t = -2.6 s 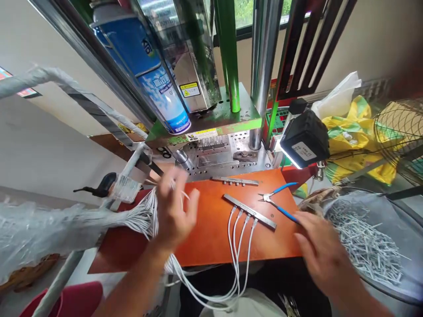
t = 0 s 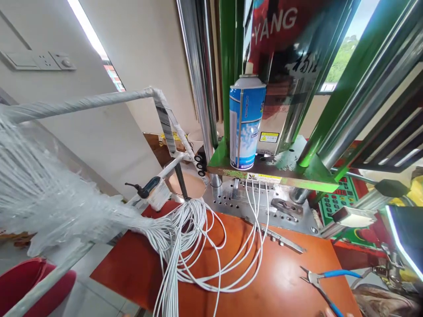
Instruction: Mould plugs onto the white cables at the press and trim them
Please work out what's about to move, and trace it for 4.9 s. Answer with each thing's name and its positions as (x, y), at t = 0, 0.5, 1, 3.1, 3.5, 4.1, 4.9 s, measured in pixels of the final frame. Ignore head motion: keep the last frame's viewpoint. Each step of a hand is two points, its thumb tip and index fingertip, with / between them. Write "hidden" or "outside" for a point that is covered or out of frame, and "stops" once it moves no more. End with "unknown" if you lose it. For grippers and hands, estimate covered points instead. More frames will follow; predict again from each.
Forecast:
metal plug jig bar: (282, 240) (282, 240) (282, 240) (282, 240) (282, 240) (278, 237) (311, 287)
bunch of four white cables: hidden hidden hidden hidden outside (267, 299) outside

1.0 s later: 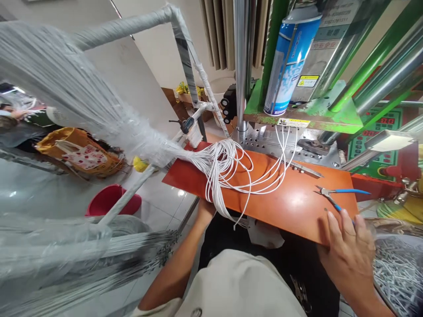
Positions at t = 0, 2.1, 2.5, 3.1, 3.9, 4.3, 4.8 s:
metal plug jig bar: (299, 168) (299, 168) (299, 168) (298, 167) (320, 195) stops
bunch of four white cables: hidden hidden (294, 231) (286, 196) (304, 209) (295, 204) (298, 208)

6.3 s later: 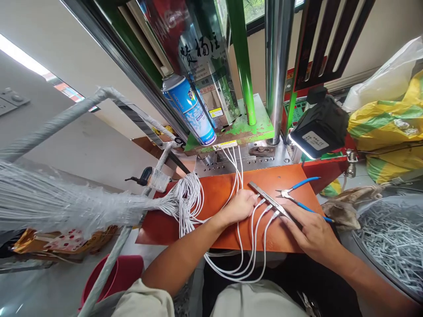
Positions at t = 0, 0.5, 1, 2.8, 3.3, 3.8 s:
bunch of four white cables: (237, 171) (237, 171) (237, 171) (235, 165) (234, 161) hidden
left hand: (256, 196)/(254, 207) (267, 212)/(263, 217) (272, 220)/(271, 224) (235, 151)/(239, 157) (229, 146)/(236, 153) unknown
right hand: (284, 217)/(275, 203) (281, 216)/(276, 209) (280, 217)/(275, 212) (253, 156)/(254, 146) unknown

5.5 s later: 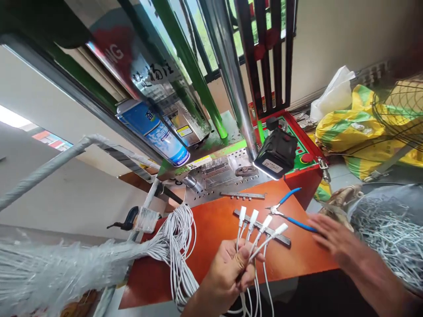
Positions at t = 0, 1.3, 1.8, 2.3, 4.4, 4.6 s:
metal plug jig bar: (262, 227) (247, 208) hidden hidden hidden hidden
bunch of four white cables: (260, 277) (254, 243) (223, 185) (230, 197) stops
left hand: (248, 244)/(263, 261) (271, 276)/(263, 252) (222, 180)/(225, 186) (217, 179)/(215, 168) (197, 274)/(195, 268) (183, 283)/(196, 286)
right hand: (323, 243)/(310, 213) (261, 209)/(256, 207) unknown

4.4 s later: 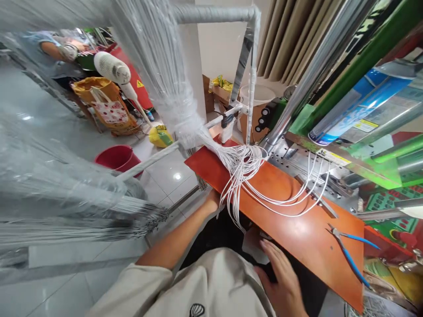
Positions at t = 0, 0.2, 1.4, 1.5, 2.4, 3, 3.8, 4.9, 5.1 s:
metal plug jig bar: (319, 198) (319, 198) (319, 198) (319, 198) (316, 201) (325, 231) (327, 236) (333, 240) (333, 240)
bunch of four white cables: hidden (234, 210) (313, 300) (314, 290) (301, 225) (310, 241) (317, 247) (312, 245) (313, 246)
left hand: (233, 197)/(229, 191) (226, 192)/(227, 201) (308, 316)/(300, 298) (319, 305)/(308, 297) (325, 224)/(311, 225) (333, 243)/(318, 243) (350, 260)/(326, 256) (341, 240)/(320, 241) (346, 243)/(323, 243)
right hand: (259, 259)/(264, 238) (232, 223)/(232, 219) unknown

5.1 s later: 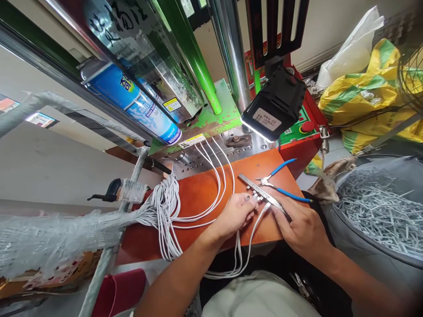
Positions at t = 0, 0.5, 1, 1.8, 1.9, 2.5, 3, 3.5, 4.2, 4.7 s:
metal plug jig bar: (264, 195) (263, 195) (261, 194) (261, 196) (260, 194) (259, 197) (253, 197) (247, 199) stops
bunch of four white cables: (220, 169) (220, 169) (220, 169) (220, 169) (220, 169) (220, 169) (220, 169) (220, 169) (215, 158) (203, 154)
bunch of four white cables: (244, 229) (243, 230) (242, 231) (240, 231) (240, 231) (239, 232) (240, 232) (232, 223) stops
left hand: (262, 197)/(257, 210) (262, 199)/(256, 212) (256, 195)/(252, 208) (240, 182)/(236, 195) unknown
right hand: (275, 209)/(265, 194) (274, 209)/(265, 194) (275, 208)/(265, 191) (275, 209)/(265, 194) (275, 209)/(266, 193) (272, 216)/(264, 200) (270, 213)/(265, 203) (263, 214)/(262, 200) (211, 128)/(215, 125) unknown

